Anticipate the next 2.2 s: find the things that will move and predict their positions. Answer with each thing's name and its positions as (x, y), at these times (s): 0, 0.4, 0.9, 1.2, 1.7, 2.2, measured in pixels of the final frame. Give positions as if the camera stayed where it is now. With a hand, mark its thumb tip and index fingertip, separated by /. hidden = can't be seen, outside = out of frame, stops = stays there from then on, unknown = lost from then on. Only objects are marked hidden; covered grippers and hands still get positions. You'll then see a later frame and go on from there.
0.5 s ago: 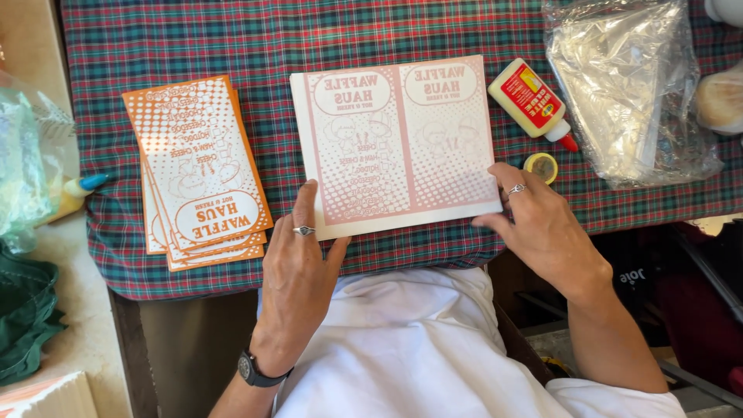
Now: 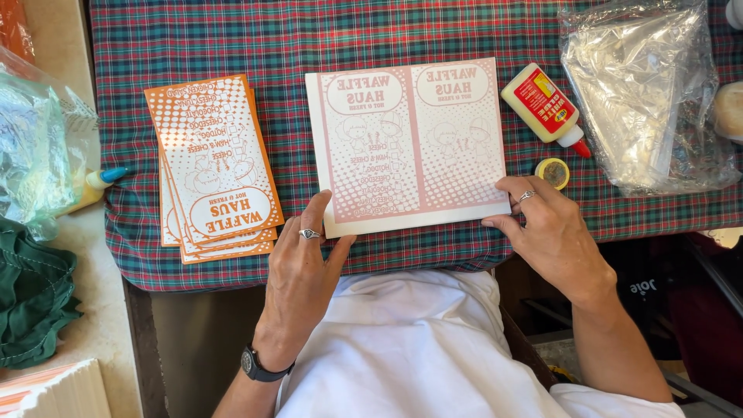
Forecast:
left hand: (349, 231)/(328, 205) (360, 239)/(321, 192) (358, 235)/(322, 190) (354, 238)/(322, 190) (360, 230)/(350, 212) (361, 226)/(351, 216)
right hand: (487, 220)/(499, 188) (388, 150)/(396, 84) (355, 124)/(359, 50) (482, 217)/(493, 157) (494, 214)/(498, 180) (483, 217)/(495, 181)

